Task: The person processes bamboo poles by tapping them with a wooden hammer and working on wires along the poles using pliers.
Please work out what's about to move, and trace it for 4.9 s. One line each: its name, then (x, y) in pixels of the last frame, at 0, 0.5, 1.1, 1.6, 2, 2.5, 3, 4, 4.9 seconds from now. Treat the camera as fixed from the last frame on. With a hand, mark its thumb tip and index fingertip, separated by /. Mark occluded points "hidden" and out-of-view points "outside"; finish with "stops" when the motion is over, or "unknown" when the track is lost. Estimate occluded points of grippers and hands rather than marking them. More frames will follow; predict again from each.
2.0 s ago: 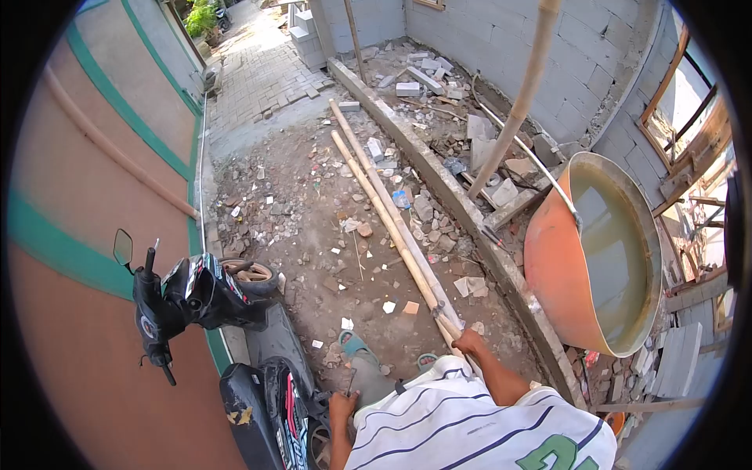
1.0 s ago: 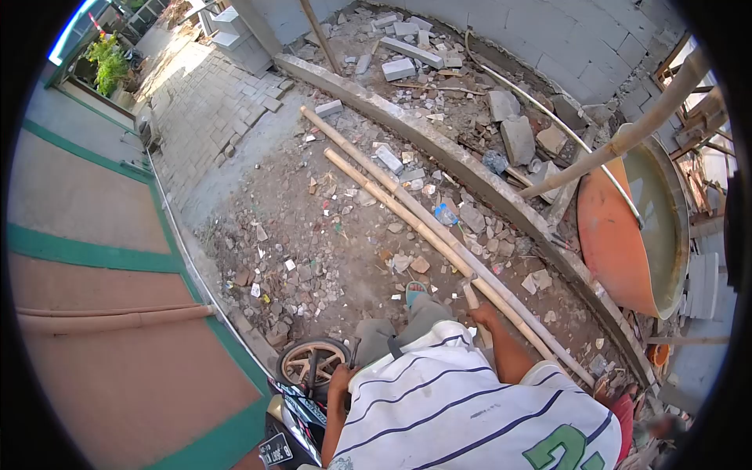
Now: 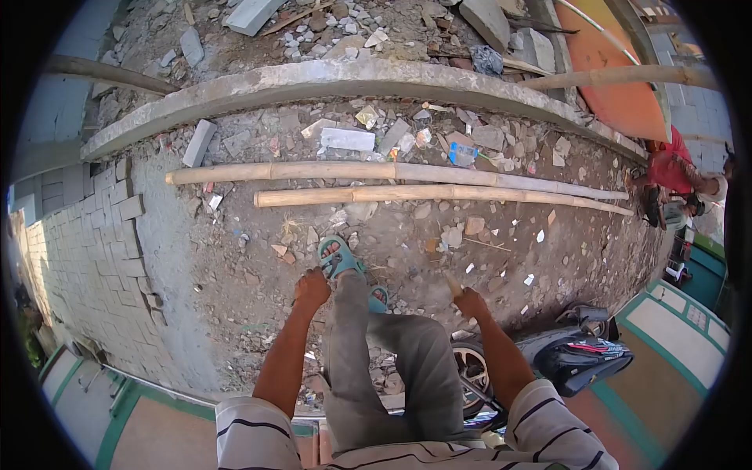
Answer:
wooden-handled claw hammer: (452, 283) (434, 256) (434, 259) (439, 263) (433, 265) (430, 269) (459, 268) (454, 232) (459, 234)
metal pliers: (322, 269) (356, 228) (368, 222) (371, 225) (375, 236) stops
yellowish bamboo pole: (476, 193) (476, 193) (476, 193) (476, 193) (476, 193) (501, 180) (474, 171) (492, 149) (485, 156)
left hand: (325, 284)/(317, 273) (350, 231)/(353, 225) (355, 221)/(356, 216) (360, 232)/(365, 218) (367, 236)/(377, 220) (340, 200)/(343, 178) (353, 216)/(357, 191) (355, 181)/(364, 169) (354, 205)/(359, 180)
right hand: (456, 298)/(462, 296) (434, 271)/(439, 272) (434, 271)/(434, 270) (438, 279)/(438, 275) (432, 284)/(434, 280) (428, 281)/(431, 281) (445, 286)/(446, 288) (454, 257)/(464, 253) (451, 259)/(459, 252)

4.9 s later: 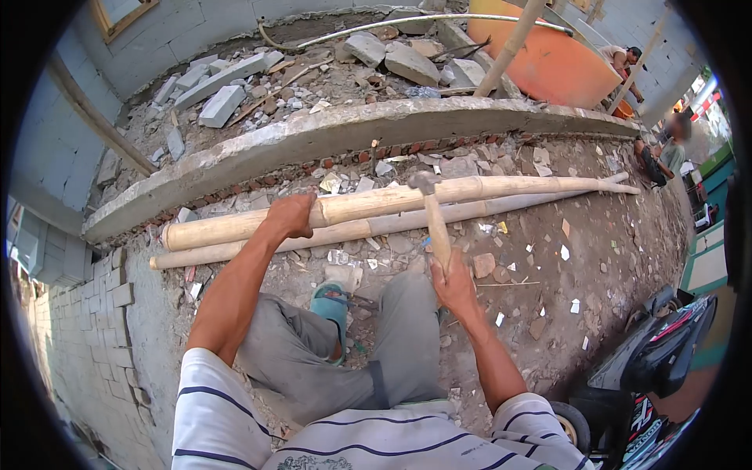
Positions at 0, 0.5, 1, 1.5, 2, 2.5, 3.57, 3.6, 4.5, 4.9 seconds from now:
wooden-handled claw hammer: (436, 223) (436, 251) (195, 202) (168, 164) (202, 201) (180, 146) (441, 266) (436, 265) (380, 223) (382, 223)
yellowish bamboo pole: (464, 189) (414, 189) (435, 184) (384, 184) (426, 178) (417, 178) (485, 187) (487, 187) (522, 214) (534, 220)
left hand: (306, 234)/(307, 207) (306, 205)/(309, 193) (318, 201)/(319, 188) (327, 195)/(328, 182) (328, 196)/(330, 183) (324, 198)/(326, 185) (320, 227)/(320, 203) (322, 231)/(320, 206) (348, 223)/(334, 228) (383, 235)/(367, 241)
right hand: (440, 259)/(450, 252) (425, 275)/(428, 280) (217, 212)/(228, 196) (187, 195)/(195, 170) (217, 213)/(219, 187) (193, 194)/(204, 164) (420, 279)/(435, 274) (418, 280)/(436, 274) (372, 244)/(360, 246) (375, 258)/(362, 248)

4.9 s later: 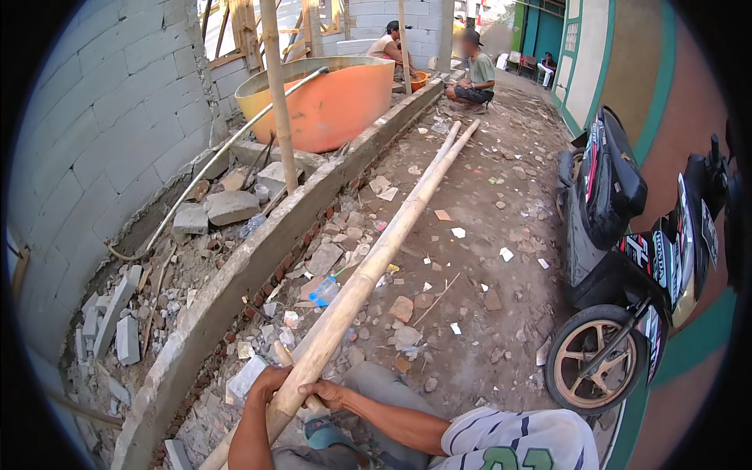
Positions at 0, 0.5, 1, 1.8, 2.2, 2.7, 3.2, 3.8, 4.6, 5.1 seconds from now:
wooden-handled claw hammer: (287, 360) (235, 337) outside outside outside outside outside outside (253, 455) (252, 452)
yellowish bamboo pole: (378, 263) (374, 271) (331, 340) (326, 349) (322, 341) (320, 341) (323, 347) (355, 308) (372, 279) (364, 286)
left hand: (295, 367)/(292, 378) (237, 353)/(231, 351) outside outside outside outside outside outside (280, 461)/(268, 459) (284, 465)/(272, 463)
right hand: (299, 389)/(290, 387) (304, 390)/(292, 384) (303, 384)/(296, 382) (308, 386)/(290, 383) (306, 375)/(288, 371) (303, 373)/(286, 368) (306, 383)/(291, 376) (300, 395)/(297, 394) (292, 394)/(294, 397) (282, 387)/(287, 390)

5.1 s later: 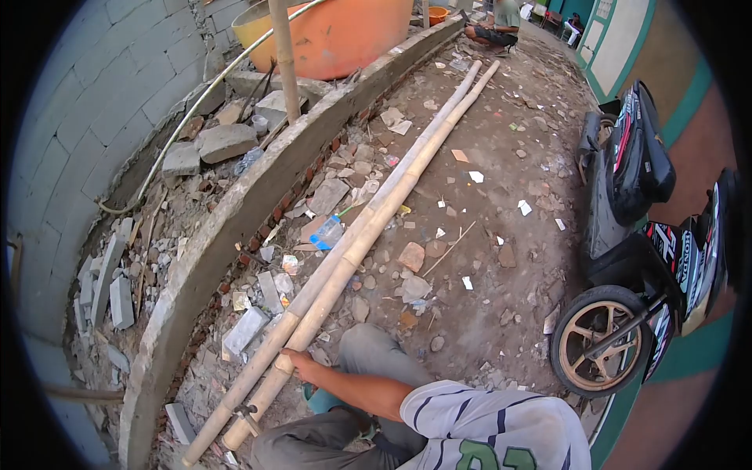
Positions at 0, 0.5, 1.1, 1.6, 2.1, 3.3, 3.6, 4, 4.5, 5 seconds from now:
wooden-handled claw hammer: (250, 423) (250, 417) (230, 390) (208, 310) (496, 195) (573, 9) (587, 26) (575, 38) (546, 23) (522, 58)
metal pliers: hidden (329, 367) (323, 374) (378, 331) (451, 344) (575, 59) (512, 33) (514, 53) (502, 81) (501, 116)
yellowish bamboo pole: (372, 230) (416, 214) stops
left hand: (284, 437)/(271, 433) outside (243, 411)/(233, 404) (225, 358)/(215, 343) (520, 252)/(457, 250) (580, 5)/(568, 13) (540, 4)/(527, 15) (524, 21)/(520, 27) (506, 49)/(503, 53) (499, 91)/(495, 93)
right hand: (280, 347)/(285, 348) (332, 348)/(338, 340) (335, 370)/(337, 366) (353, 332)/(353, 355) (498, 286)/(492, 327) (572, 11)/(571, 21) (587, 23)/(584, 26) (570, 34)/(570, 38) (544, 22)/(543, 25) (523, 57)/(525, 60)

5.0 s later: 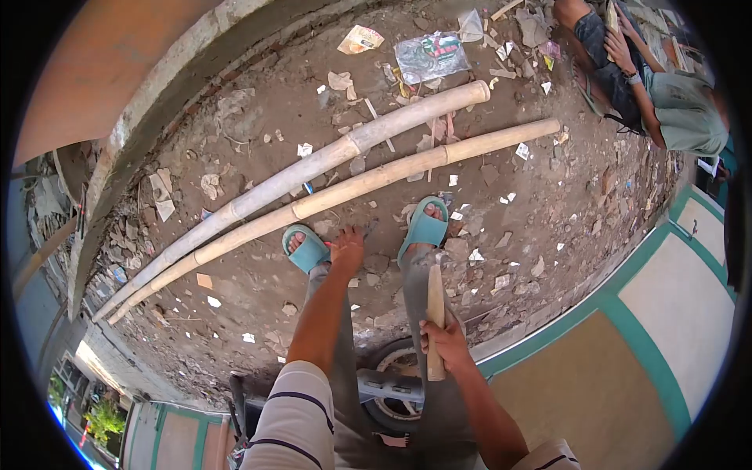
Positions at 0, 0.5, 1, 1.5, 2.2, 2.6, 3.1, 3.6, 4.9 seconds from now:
wooden-handled claw hammer: (436, 308) (455, 269) (422, 217) (438, 224) (455, 237) (434, 271) (406, 268) (369, 243) (334, 261)
metal pliers: (362, 234) (353, 237) (353, 237) (353, 237) (353, 237) (353, 237) (353, 237) (353, 237) (363, 254)
yellowish bamboo pole: (235, 237) (258, 230) (263, 254) (262, 266) (267, 260) (254, 242) (232, 236) (247, 231) (247, 231)
left hand: (358, 241)/(355, 231) (337, 191)/(336, 176) (348, 228)/(346, 209) (349, 243)/(346, 222) (351, 246)/(349, 222) (340, 218)/(337, 200) (330, 196)/(324, 170) (325, 207)/(310, 196) (346, 270)/(342, 261)
right hand: (423, 323)/(427, 319) (446, 288)/(454, 278) (426, 244)/(440, 225) (430, 262)/(443, 243) (445, 269)/(453, 266) (428, 280)/(432, 284) (398, 278)/(406, 280) (360, 255)/(371, 255) (342, 228)/(350, 233)

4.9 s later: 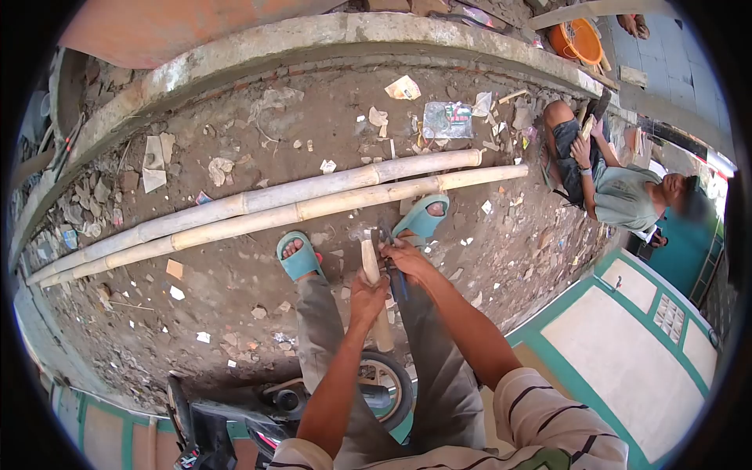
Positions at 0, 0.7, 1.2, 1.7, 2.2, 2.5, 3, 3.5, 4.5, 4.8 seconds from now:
wooden-handled claw hammer: (372, 270) (352, 308) (336, 313) (334, 307) (346, 318) (332, 327) (330, 326) (256, 382) (170, 434) (134, 434)
metal pliers: (392, 268) (409, 181) (408, 186) (406, 196) (405, 203) (403, 204) (404, 332) (307, 391) (187, 292) (76, 330)
left hand: (386, 278)/(377, 271) (369, 306)/(364, 302) (349, 308)/(347, 306) (346, 302)/(343, 301) (357, 309)/(354, 308) (341, 321)/(338, 316) (340, 320)/(338, 316) (263, 383)/(260, 376) (165, 429)/(167, 428) (130, 430)/(131, 430)
right hand: (380, 245)/(381, 249) (413, 195)/(410, 183) (410, 196)/(405, 187) (408, 204)/(410, 195) (421, 220)/(420, 213) (418, 213)/(422, 202) (403, 345)/(415, 329) (313, 410)/(327, 386) (189, 310)/(198, 303) (77, 338)/(82, 334)

